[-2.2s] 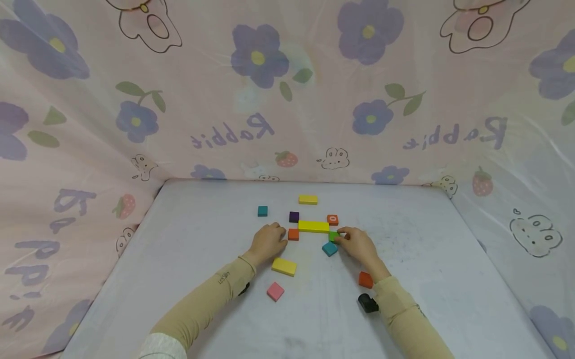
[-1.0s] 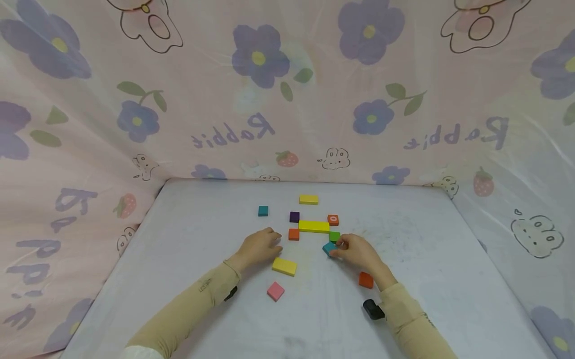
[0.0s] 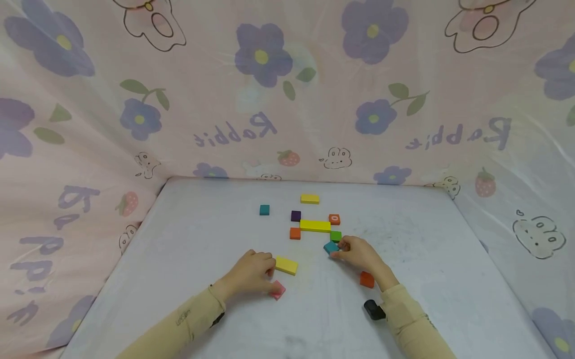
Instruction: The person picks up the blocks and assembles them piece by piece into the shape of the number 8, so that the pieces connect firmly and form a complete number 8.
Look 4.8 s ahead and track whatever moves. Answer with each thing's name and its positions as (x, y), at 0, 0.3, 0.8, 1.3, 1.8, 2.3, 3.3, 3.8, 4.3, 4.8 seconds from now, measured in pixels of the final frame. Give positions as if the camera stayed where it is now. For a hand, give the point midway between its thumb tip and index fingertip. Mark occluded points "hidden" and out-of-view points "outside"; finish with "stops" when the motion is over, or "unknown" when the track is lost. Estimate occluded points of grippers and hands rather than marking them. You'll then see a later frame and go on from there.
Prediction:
pink square block: (279, 290) (278, 289) (275, 284) (265, 270) (267, 252) (282, 246) (299, 245) stops
left hand: (277, 286) (275, 294) (271, 289) (263, 276) (266, 257) (281, 252) (299, 249) stops

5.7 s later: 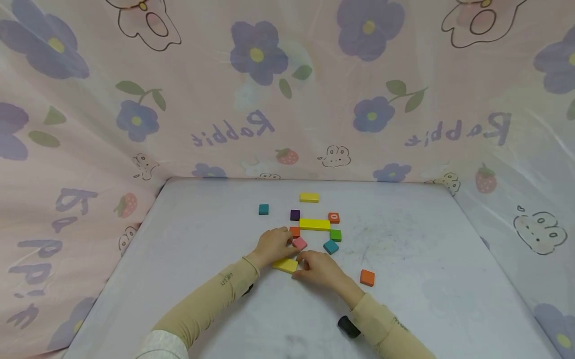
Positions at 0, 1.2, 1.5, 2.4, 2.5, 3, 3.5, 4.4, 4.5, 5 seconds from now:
short yellow rectangular block: (287, 265) (306, 259) (310, 258) (314, 255) stops
right hand: (296, 272) (319, 267) (322, 266) (323, 259) (323, 258) (322, 256) (327, 255) (371, 276) (374, 279) (375, 279)

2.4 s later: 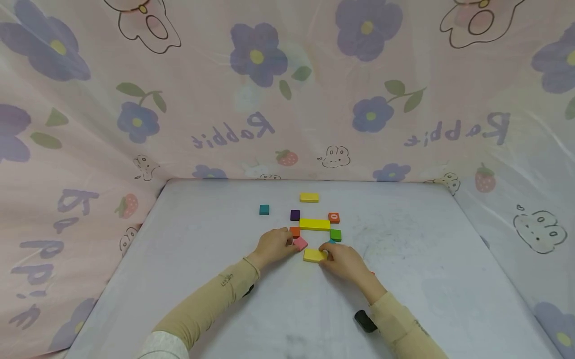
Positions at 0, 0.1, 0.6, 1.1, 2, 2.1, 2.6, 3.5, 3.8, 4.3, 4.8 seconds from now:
plain orange square block: hidden hidden hidden hidden (367, 277) (367, 278) (367, 276) (370, 245) (367, 238) (358, 219) (351, 211)
right hand: (323, 259) (323, 258) (322, 256) (327, 255) (371, 276) (374, 279) (375, 279) (377, 250) (375, 241) (367, 222) (359, 213)

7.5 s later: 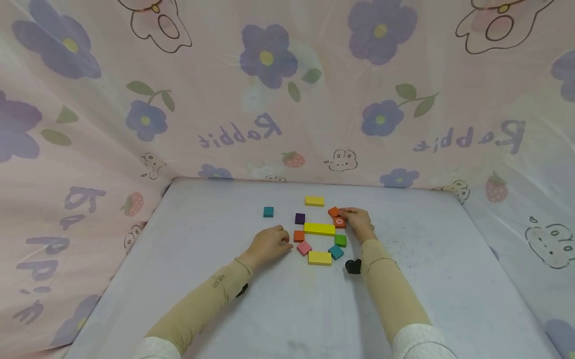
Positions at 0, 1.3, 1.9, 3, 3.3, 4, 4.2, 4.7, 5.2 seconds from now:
teal square block: (269, 211) (269, 211) (276, 209) (294, 209) stops
left hand: (293, 247) (269, 212) (275, 210) (292, 209) (292, 210) (302, 213) stops

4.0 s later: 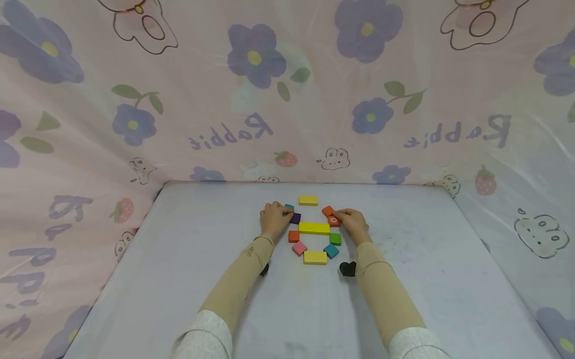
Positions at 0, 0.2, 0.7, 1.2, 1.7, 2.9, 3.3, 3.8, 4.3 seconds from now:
right hand: (340, 213) (340, 213) (340, 213) (341, 214) (340, 214) (339, 213) (339, 212) (338, 210) (324, 202)

